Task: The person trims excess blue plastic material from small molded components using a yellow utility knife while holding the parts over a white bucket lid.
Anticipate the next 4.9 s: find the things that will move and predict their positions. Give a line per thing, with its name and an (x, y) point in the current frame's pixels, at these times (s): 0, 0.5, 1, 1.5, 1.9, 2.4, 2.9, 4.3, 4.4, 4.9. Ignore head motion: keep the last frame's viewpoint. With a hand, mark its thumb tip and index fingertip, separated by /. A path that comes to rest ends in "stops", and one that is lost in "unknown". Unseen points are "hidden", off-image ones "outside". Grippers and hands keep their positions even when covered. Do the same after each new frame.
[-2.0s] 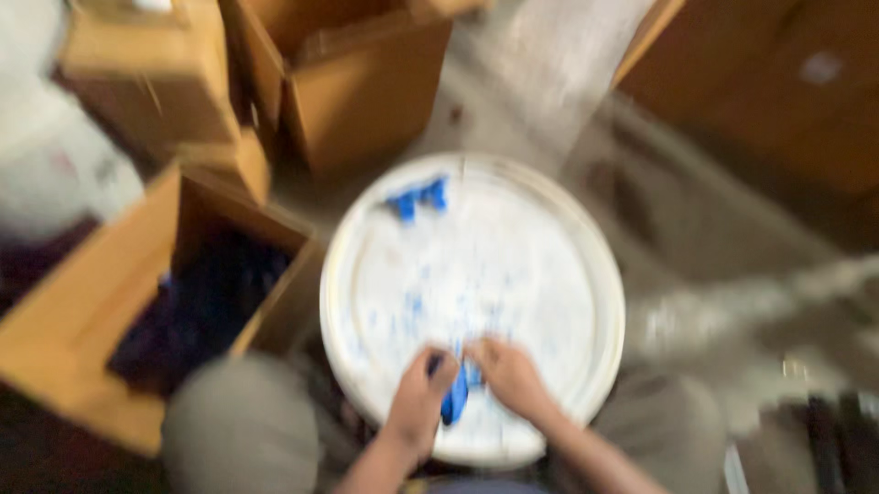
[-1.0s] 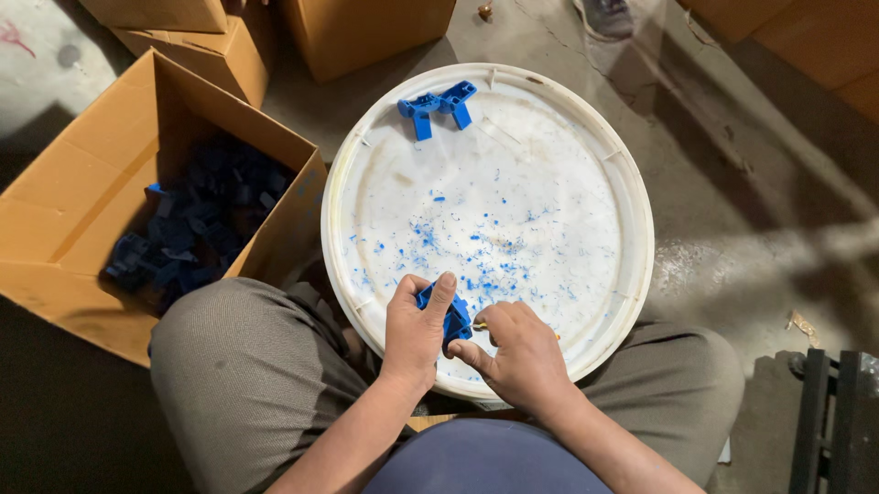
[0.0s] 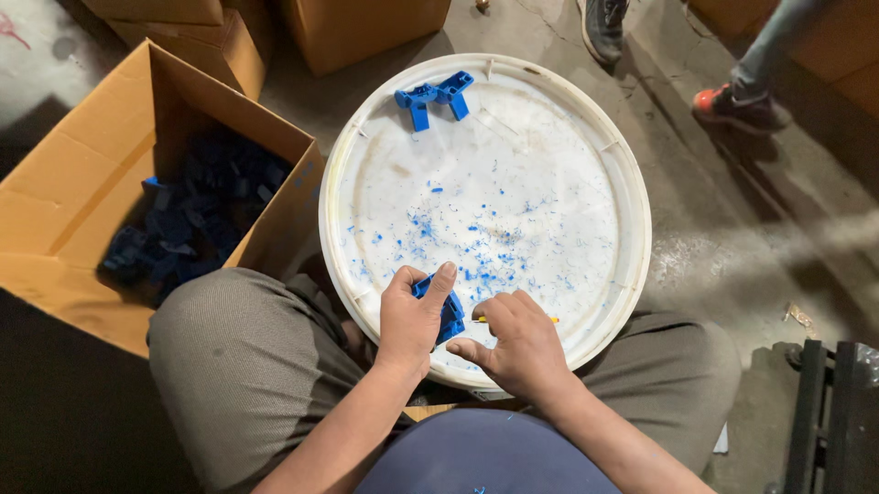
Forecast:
blue molded plastic part: (446, 310) (451, 317) (453, 313) (456, 310) (456, 322) (455, 336) stops
yellow utility knife: (505, 320) (508, 320) (491, 325) (492, 317) (494, 315) (487, 321) (479, 328) (475, 343) stops
left hand: (448, 266)/(433, 291) (469, 281)/(445, 300) (458, 273)/(446, 291) (440, 271)/(447, 267) (449, 276)/(452, 271) (466, 290)/(465, 283) (468, 289)/(464, 284) (462, 288)/(457, 283) stops
right hand: (452, 349)/(479, 320) (453, 361)/(490, 340) (453, 352)/(483, 331) (461, 331)/(470, 317) (466, 327)/(468, 312) (440, 384)/(474, 337) (440, 379)/(482, 335) (436, 377)/(481, 354) (436, 377)/(485, 359) (438, 369)/(483, 353)

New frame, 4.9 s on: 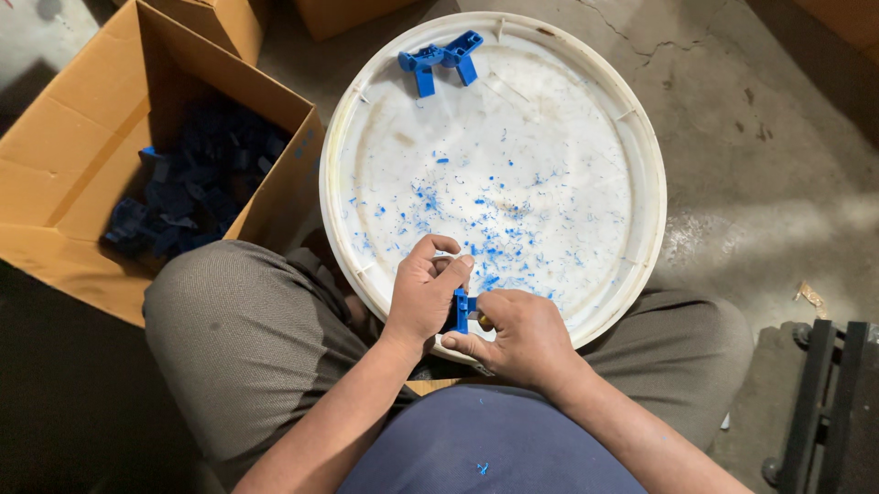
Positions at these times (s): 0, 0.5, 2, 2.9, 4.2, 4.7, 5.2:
blue molded plastic part: (461, 309) (461, 308) (463, 292) (457, 287) (447, 260) (445, 278) (440, 287)
yellow utility knife: (486, 321) (486, 326) hidden hidden (483, 293) (478, 303) (483, 301)
left hand: (469, 260)/(462, 254) (467, 258)/(460, 253) (452, 248)/(460, 280) (444, 244)/(447, 285) (450, 269)/(445, 268) (449, 250)/(447, 266) (430, 238)/(433, 272)
right hand: (445, 344)/(491, 329) (446, 344)/(500, 335) (449, 330)/(494, 291) (439, 320)/(484, 295) (448, 295)/(491, 305) (448, 314)/(483, 322) (469, 298)/(461, 295)

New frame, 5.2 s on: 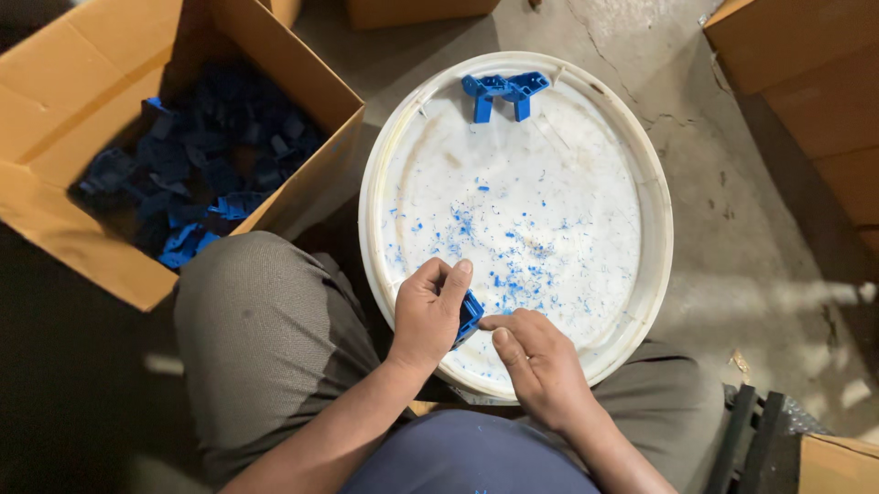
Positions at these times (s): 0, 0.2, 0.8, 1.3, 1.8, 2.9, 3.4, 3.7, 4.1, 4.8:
yellow utility knife: (502, 333) (505, 334) (517, 334) (529, 336) hidden (508, 325) (502, 324) (499, 326) (495, 331) (494, 333)
left hand: (468, 266)/(460, 297) (471, 267)/(462, 299) (474, 268)/(465, 299) (479, 269)/(467, 299) (493, 284)/(480, 293) (492, 280)/(474, 307) (491, 279)/(471, 304) (490, 279)/(468, 303) (488, 277)/(467, 301) (486, 270)/(468, 296)
right hand: (499, 331)/(485, 325) (491, 336)/(485, 324) (490, 337)/(488, 326) (487, 340)/(492, 322) (522, 319)/(507, 307) (463, 364)/(505, 330) (456, 366)/(501, 335) (454, 360)/(502, 339) (453, 355)/(497, 340) (457, 351)/(499, 345)

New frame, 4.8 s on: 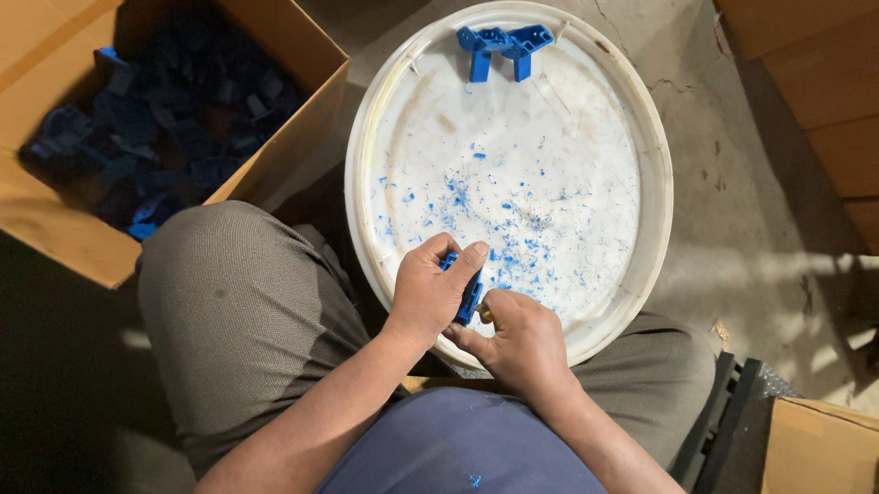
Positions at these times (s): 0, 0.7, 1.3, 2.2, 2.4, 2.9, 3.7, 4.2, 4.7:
yellow utility knife: (489, 314) (491, 312) (519, 321) (490, 304) (490, 309) (504, 311) (521, 318) (504, 313) (506, 314)
left hand: (484, 248)/(464, 276) (480, 246)/(461, 275) (472, 240)/(459, 269) (446, 231)/(453, 258) (448, 233)/(453, 259) (464, 239)/(461, 256) (478, 249)/(465, 267) stops
right hand: (450, 332)/(494, 326) (450, 330)/(489, 318) (449, 328)/(490, 325) (458, 300)/(486, 318) (460, 300)/(481, 321) (470, 323)/(488, 316) stops

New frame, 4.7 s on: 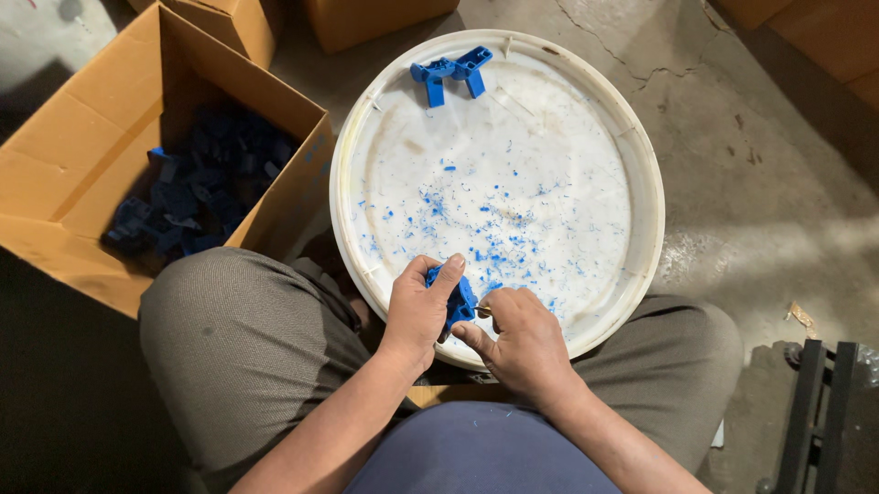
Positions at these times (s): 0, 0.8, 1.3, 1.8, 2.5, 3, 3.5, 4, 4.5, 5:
blue molded plastic part: (456, 301) (451, 297) (459, 298) (460, 302) (473, 294) (471, 287) (435, 291) (451, 309) (462, 317) (465, 314)
yellow utility knife: (493, 314) (489, 336) (492, 315) (498, 332) (495, 312) (514, 301) (528, 302) (473, 337) (463, 354) (473, 346)
left hand: (457, 257)/(452, 277) (461, 262)/(451, 274) (448, 254)/(450, 273) (448, 254)/(448, 282) (493, 292)/(474, 275) (454, 266)/(458, 281) (425, 257)/(422, 263) (446, 277)/(443, 286) (457, 283)/(452, 291) (459, 280)/(455, 287)
right hand: (453, 330)/(484, 314) (450, 340)/(490, 349) (457, 337)/(485, 314) (456, 334)/(487, 330) (472, 318)/(491, 331) (491, 310)/(491, 296) (516, 312)/(508, 300) (481, 359)/(470, 338) (472, 375)/(465, 370) (483, 370)/(484, 362)

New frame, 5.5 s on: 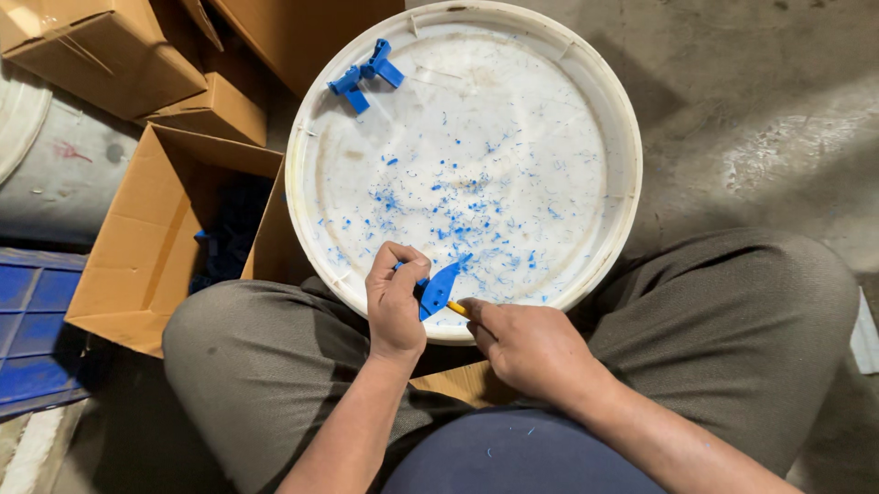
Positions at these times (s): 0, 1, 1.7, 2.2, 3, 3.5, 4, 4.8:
blue molded plastic part: (437, 290) (435, 281) (442, 286) (442, 286) (442, 283) (440, 283) (450, 295) (458, 291)
yellow utility knife: (463, 310) (469, 313) (472, 305) (468, 314) (466, 304) (471, 297) (498, 275) (492, 277)
left hand: (419, 263)/(417, 270) (421, 256)/(422, 249) (434, 264)/(428, 270) (429, 264)/(425, 270) (427, 256)/(422, 270) (423, 258)/(418, 273) (441, 264)/(435, 276) (451, 264)/(445, 275)
right hand: (476, 331)/(464, 306) (476, 333)/(463, 319) (484, 322)/(482, 311) (483, 326)/(473, 312) (477, 323)/(466, 295) (487, 312)/(477, 284) (485, 298)/(477, 284) (473, 306)/(477, 300)

